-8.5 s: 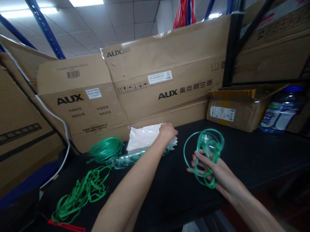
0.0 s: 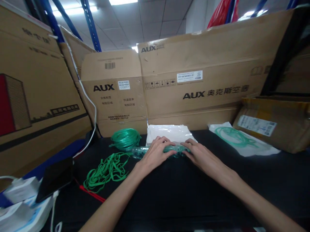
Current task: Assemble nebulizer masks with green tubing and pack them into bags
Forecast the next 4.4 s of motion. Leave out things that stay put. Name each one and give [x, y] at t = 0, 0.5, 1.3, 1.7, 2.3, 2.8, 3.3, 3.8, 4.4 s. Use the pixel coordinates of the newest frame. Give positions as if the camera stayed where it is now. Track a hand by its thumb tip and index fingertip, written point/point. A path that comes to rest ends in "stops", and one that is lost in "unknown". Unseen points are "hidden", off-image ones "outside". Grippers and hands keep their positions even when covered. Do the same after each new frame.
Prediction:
clear green nebulizer mask: [186, 151] [195, 158] [177, 183] [175, 180] [173, 178] [174, 181] [174, 184] [174, 178] [174, 182]
metal nose clip strip: hidden hidden [131, 185] [153, 180] [157, 183] [157, 180] [158, 177] [159, 174] [158, 177]
left hand: [176, 153]/[176, 146] [174, 153]/[175, 144] [135, 174]/[137, 177] [151, 171]/[155, 173] [156, 179]/[157, 183] [163, 180]/[164, 183] [164, 184]/[166, 176] [162, 178]/[163, 173] [163, 184]/[161, 172]
right hand: [184, 151]/[178, 147] [194, 159]/[191, 156] [178, 183]/[173, 177] [176, 182]/[171, 174] [177, 182]/[170, 171] [173, 186]/[167, 176] [174, 190]/[166, 181] [172, 184]/[166, 178] [173, 192]/[163, 181]

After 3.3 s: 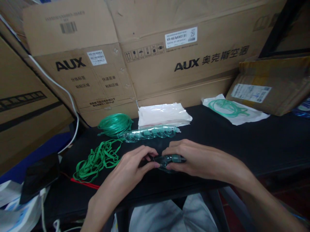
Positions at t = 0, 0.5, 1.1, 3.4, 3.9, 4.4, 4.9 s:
clear green nebulizer mask: [169, 162] [167, 157] [168, 162] [150, 145] [151, 145] [152, 143] [152, 143]
metal nose clip strip: [151, 159] [151, 156] [150, 160] [141, 142] [144, 142] stops
left hand: [158, 164]/[159, 157] [154, 160]/[154, 154] [155, 165]/[153, 154] unknown
right hand: [168, 168]/[160, 161] [166, 164]/[158, 159] [167, 172]/[156, 163] [146, 143]/[142, 145] [144, 146]/[146, 145] [145, 141]/[146, 139] [149, 142]/[146, 142]

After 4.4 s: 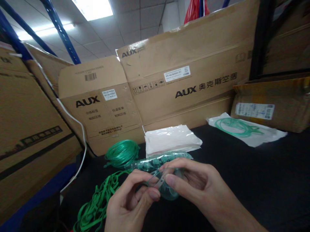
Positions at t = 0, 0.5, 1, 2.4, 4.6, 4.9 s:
clear green nebulizer mask: [168, 183] [168, 182] [173, 187] [173, 199] [174, 176] [186, 147]
metal nose clip strip: [161, 180] [160, 181] [167, 183] [171, 200] hidden hidden
left hand: [161, 188]/[154, 185] [160, 184]/[156, 184] [165, 188]/[165, 190] [159, 200]/[168, 203] [164, 169]/[186, 164] [126, 171]/[130, 161]
right hand: [162, 182]/[161, 178] [164, 181]/[162, 184] [172, 190]/[171, 187] [180, 188]/[176, 191] [182, 178]/[159, 167] [189, 145]/[176, 142]

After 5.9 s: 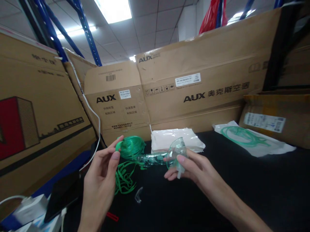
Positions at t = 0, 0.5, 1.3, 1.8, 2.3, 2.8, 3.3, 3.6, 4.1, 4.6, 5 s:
clear green nebulizer mask: [177, 155] [182, 149] [175, 157] [167, 165] [173, 155] [168, 161] [168, 163] [168, 164] [168, 165] [167, 170] [165, 171]
green elastic strap: [118, 152] [159, 176] [183, 203] [180, 202] [175, 191] [175, 189] [174, 188] [174, 189] [174, 189] [172, 191] [172, 192]
left hand: [118, 153]/[118, 153] [157, 165]/[159, 168] [188, 181]/[192, 187] [181, 183]/[177, 183] [162, 192]/[165, 196] [158, 169]/[159, 167] [158, 170]/[161, 170] [157, 172]/[161, 170] [157, 169]/[158, 165] [167, 175]/[166, 162] [168, 178]/[170, 160]
right hand: [175, 153]/[166, 159] [180, 148]/[171, 147] [179, 155]/[163, 153] [171, 161]/[155, 166] [170, 159]/[166, 156] [167, 166]/[168, 170] [167, 165]/[169, 172] [167, 165]/[170, 172] [166, 166]/[168, 175] [167, 165]/[160, 162] [167, 172]/[165, 172]

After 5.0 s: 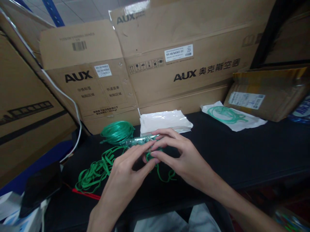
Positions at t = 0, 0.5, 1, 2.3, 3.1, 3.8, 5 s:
clear green nebulizer mask: [151, 152] [153, 155] [148, 153] [162, 148] [160, 135] [156, 144] [156, 150]
green elastic strap: [159, 171] [159, 170] [157, 167] [171, 174] [145, 163] [149, 166] [146, 162]
left hand: [155, 158]/[157, 141] [156, 158]/[158, 149] [149, 154]/[151, 146] [169, 173]/[172, 172] [139, 146]/[136, 142] [143, 147]/[140, 143] [144, 148]/[145, 146]
right hand: [153, 153]/[151, 154] [160, 147]/[156, 156] [171, 137]/[170, 144] [156, 146]/[155, 140] [162, 140]/[156, 132] [161, 147]/[154, 141] [158, 168]/[151, 145]

